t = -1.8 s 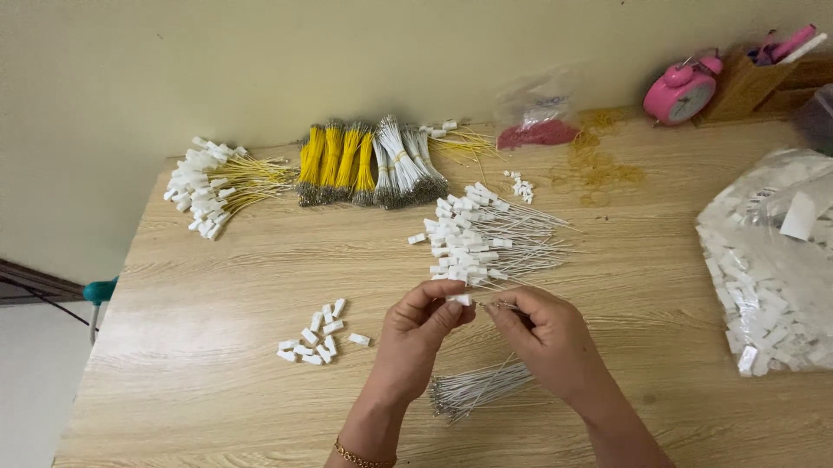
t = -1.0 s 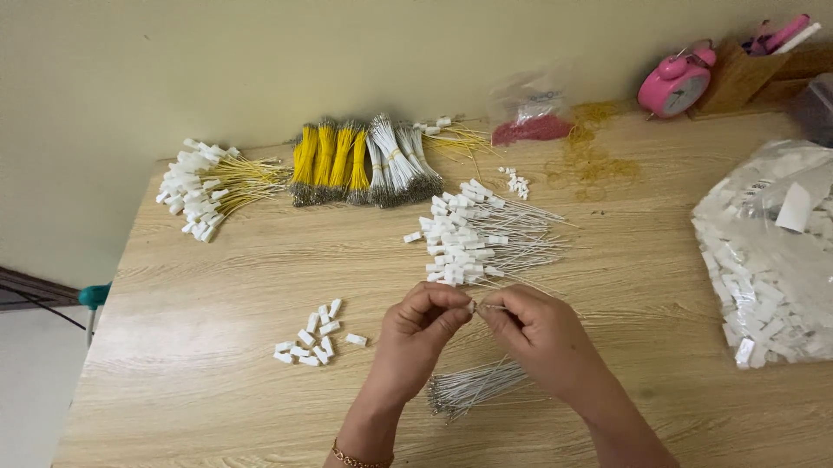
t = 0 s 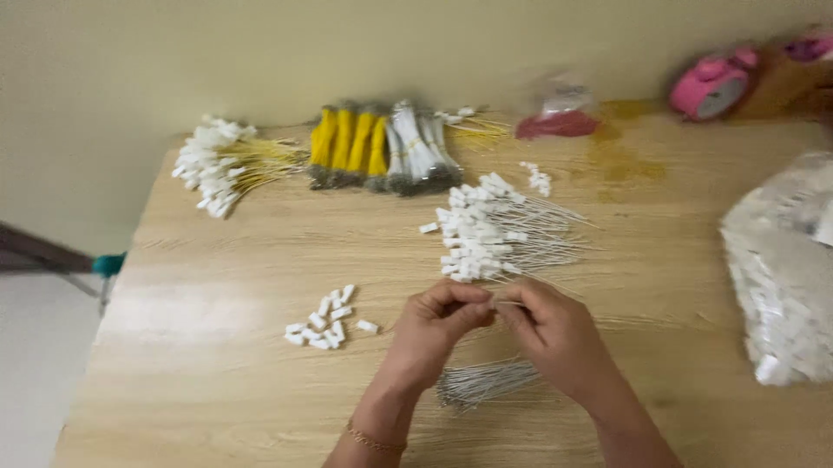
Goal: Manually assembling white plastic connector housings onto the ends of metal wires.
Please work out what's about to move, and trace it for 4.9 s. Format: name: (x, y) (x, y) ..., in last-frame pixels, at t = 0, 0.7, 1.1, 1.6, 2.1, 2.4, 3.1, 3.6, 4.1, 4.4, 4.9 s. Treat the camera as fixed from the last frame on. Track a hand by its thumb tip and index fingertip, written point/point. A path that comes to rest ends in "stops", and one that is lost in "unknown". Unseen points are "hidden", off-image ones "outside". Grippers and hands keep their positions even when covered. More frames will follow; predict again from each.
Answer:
white plastic connector housing: (346, 294) hidden hidden hidden (477, 283) (475, 278) (482, 285) (486, 290) (485, 303) stops
white plastic connector housing: (367, 326) (367, 326) (367, 326) (367, 326) (367, 326) (367, 326) (367, 326) (367, 326) (367, 326) (401, 312) (465, 286)
small bunch of white wires: (509, 303) (523, 272) (524, 276) (506, 289) (516, 292) (513, 293) (519, 295) (515, 297) (512, 275) (518, 268) (512, 290)
left hand: (481, 307)/(483, 300) (352, 304)/(353, 292) (420, 284)/(427, 273) (484, 283)/(488, 284) (466, 273)/(479, 261) (463, 273)/(475, 260) (465, 276)/(472, 280) (469, 277)/(476, 281) (450, 293)/(425, 261) (372, 334)/(372, 326) (467, 294)/(465, 283)
right hand: (501, 308)/(506, 306) (519, 277)/(514, 262) (516, 281)/(514, 275) (503, 301)/(509, 296) (509, 303)/(504, 292) (504, 301)/(503, 290) (504, 305)/(511, 299) (501, 302)/(502, 295) (508, 277)/(505, 280) (516, 271)/(513, 267) (507, 296)/(508, 293)

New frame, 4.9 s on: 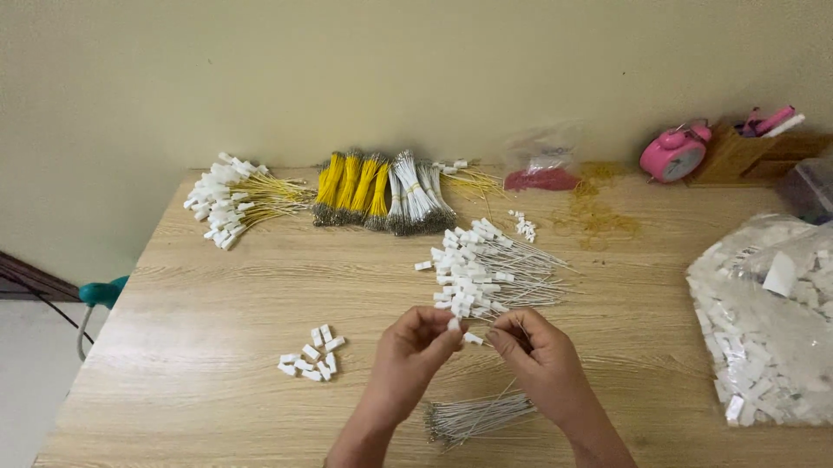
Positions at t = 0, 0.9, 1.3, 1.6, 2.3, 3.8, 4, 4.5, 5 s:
white plastic connector housing: (454, 324) (455, 319) (456, 321) (457, 327) (470, 340) hidden hidden hidden hidden
white plastic connector housing: (335, 343) (335, 343) (335, 343) (335, 343) hidden (468, 325) (470, 326) hidden hidden
left hand: (455, 332)/(454, 322) (460, 320)/(459, 315) (461, 322)/(459, 317) (460, 327)/(455, 315) (369, 337)/(365, 328) (457, 323)/(456, 318) (459, 323)/(456, 317) (454, 322)/(450, 317) (330, 332)/(320, 328)
right hand: (493, 335)/(495, 333) (487, 340)/(489, 327) (485, 341)/(489, 329) (481, 336)/(484, 328) (496, 327)/(500, 323) (484, 345)/(491, 335) (480, 345)/(487, 334) (481, 341)/(483, 333) (467, 383)/(474, 375)

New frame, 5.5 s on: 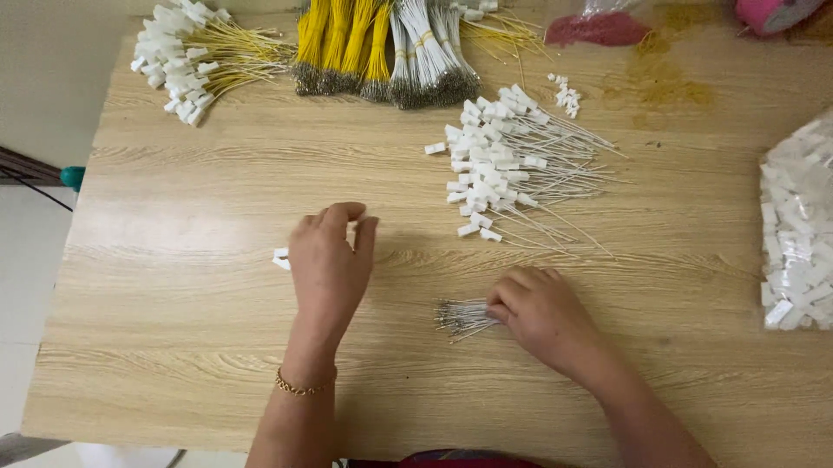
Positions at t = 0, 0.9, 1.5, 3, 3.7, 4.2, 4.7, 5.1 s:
white plastic connector housing: (329, 241) (329, 241) (329, 241) hidden (438, 234) (480, 242) (484, 248) (485, 249)
small bunch of white wires: hidden (535, 254) (529, 257) (524, 229) (517, 237) (535, 248) (529, 255) (528, 253)
left hand: (369, 219)/(358, 214) (484, 237)/(496, 220) (465, 225)/(475, 224) (408, 227)/(379, 201) (437, 246)/(436, 234) (480, 253)/(481, 236) (479, 254)/(484, 239) (481, 257)/(487, 244)
right hand: (487, 317)/(495, 308) (521, 263)/(518, 252) (521, 267)/(525, 255) (525, 235)/(518, 225) (513, 247)/(509, 232) (521, 253)/(522, 245) (520, 261)/(524, 251) (516, 260)/(516, 251)

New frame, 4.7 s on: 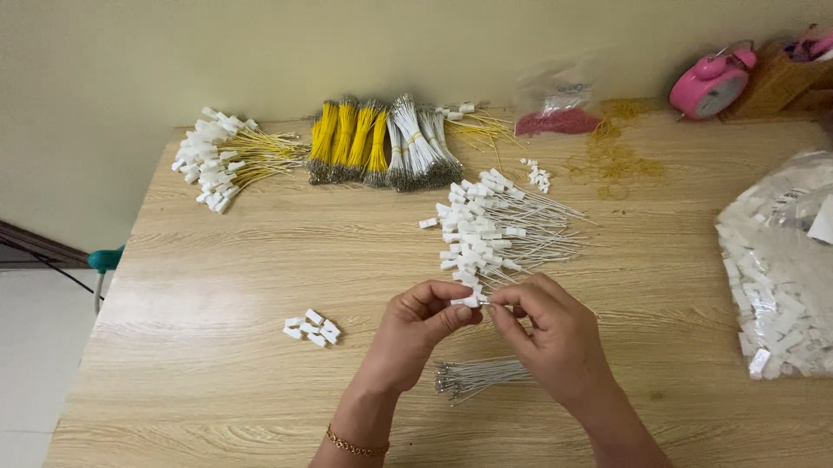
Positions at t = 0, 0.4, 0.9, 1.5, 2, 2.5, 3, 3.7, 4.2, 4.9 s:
white plastic connector housing: hidden hidden hidden hidden hidden hidden (439, 292) (460, 309) stops
small bunch of white wires: hidden hidden hidden (466, 383) (492, 318) (502, 314) (500, 306) (502, 311) stops
left hand: (461, 308)/(465, 294) (463, 310)/(468, 298) (463, 317)/(467, 299) (347, 335)/(339, 315) (376, 326)/(376, 313) (383, 322)/(382, 309) (435, 294)/(448, 279) (452, 307)/(463, 300) stops
right hand: (495, 311)/(498, 302) (492, 311)/(492, 303) (489, 311)/(492, 306) (467, 391)/(476, 371) (488, 327)/(490, 317) (493, 323)/(488, 315) (487, 316)/(486, 308) (493, 320)/(494, 308) (490, 322)/(495, 310) (483, 323)/(488, 314)

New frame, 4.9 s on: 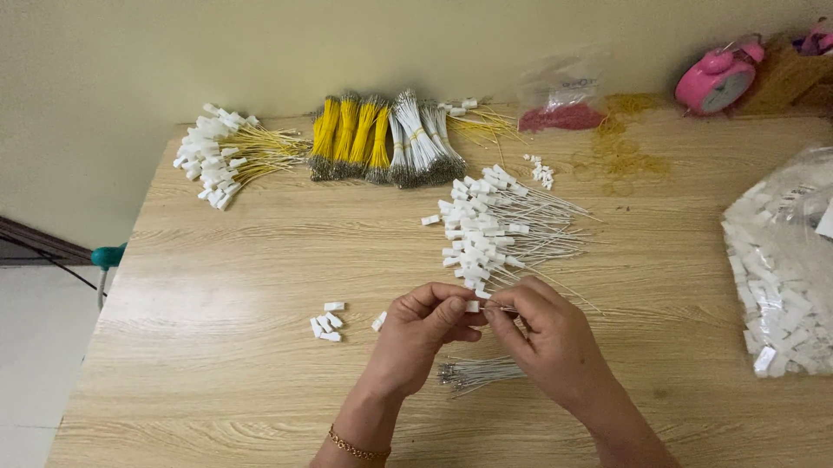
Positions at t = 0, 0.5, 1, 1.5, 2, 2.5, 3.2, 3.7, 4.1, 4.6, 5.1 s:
white plastic connector housing: (379, 321) (395, 313) (411, 304) (437, 301) (467, 297) (474, 300) (479, 302) hidden hidden hidden hidden
white plastic connector housing: (333, 306) (333, 306) (333, 306) (333, 306) (333, 306) (333, 306) (333, 306) (376, 299) (414, 293) (468, 285) (480, 294)
small bunch of white wires: (504, 308) (509, 280) (501, 288) (507, 303) (511, 300) (507, 304) (500, 306) (515, 271) (505, 292) (511, 301) (503, 306)
left hand: (456, 299)/(471, 297) (440, 297)/(430, 273) (419, 309)/(415, 301) (474, 299)/(477, 299) (466, 296)/(472, 285) (463, 298)/(472, 293) (469, 298)/(476, 294) (343, 307)/(337, 299) (382, 283)/(382, 276) (452, 275)/(461, 269) (458, 283)/(468, 288)
right hand: (489, 316)/(494, 307) (509, 289)/(501, 285) (499, 296)/(502, 289) (492, 311)/(496, 306) (498, 307)/(498, 305) (494, 314)/(497, 305) (486, 312)/(491, 306) (519, 279)/(512, 268) (500, 300)/(499, 289) (504, 309)/(503, 299) (493, 312)/(502, 303)

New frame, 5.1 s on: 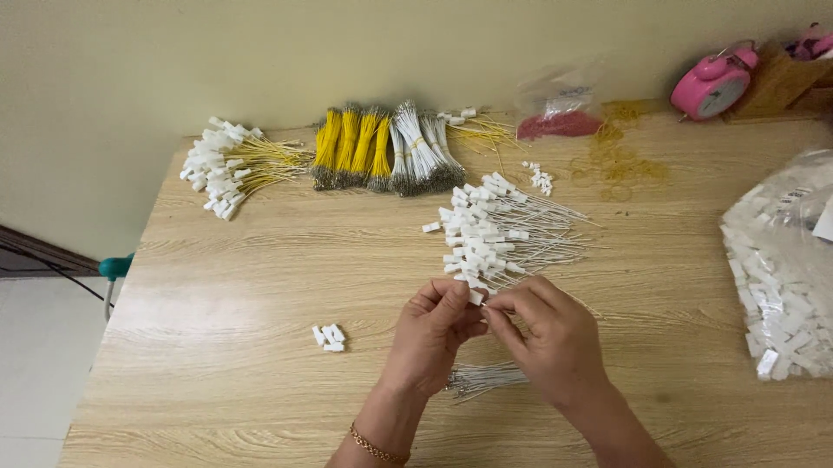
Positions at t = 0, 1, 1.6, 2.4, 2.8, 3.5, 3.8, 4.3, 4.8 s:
small bunch of white wires: hidden hidden (478, 349) (514, 309) (517, 305) (512, 309) (514, 307) (515, 310) (523, 283)
left hand: (455, 287)/(464, 292) (355, 319)/(316, 295) (369, 330)/(366, 312) (471, 317)/(482, 302) (475, 310)/(481, 311) (461, 310)/(472, 300) (459, 306)/(469, 297) (468, 305)/(475, 300) (378, 319)/(372, 305)
right hand: (489, 315)/(498, 306) (506, 340)/(505, 312) (487, 362)/(499, 358) (501, 321)/(500, 318) (500, 318)/(497, 318) (502, 323)/(502, 310) (498, 320)/(496, 309) (499, 318)/(502, 317) (521, 285)/(512, 274)

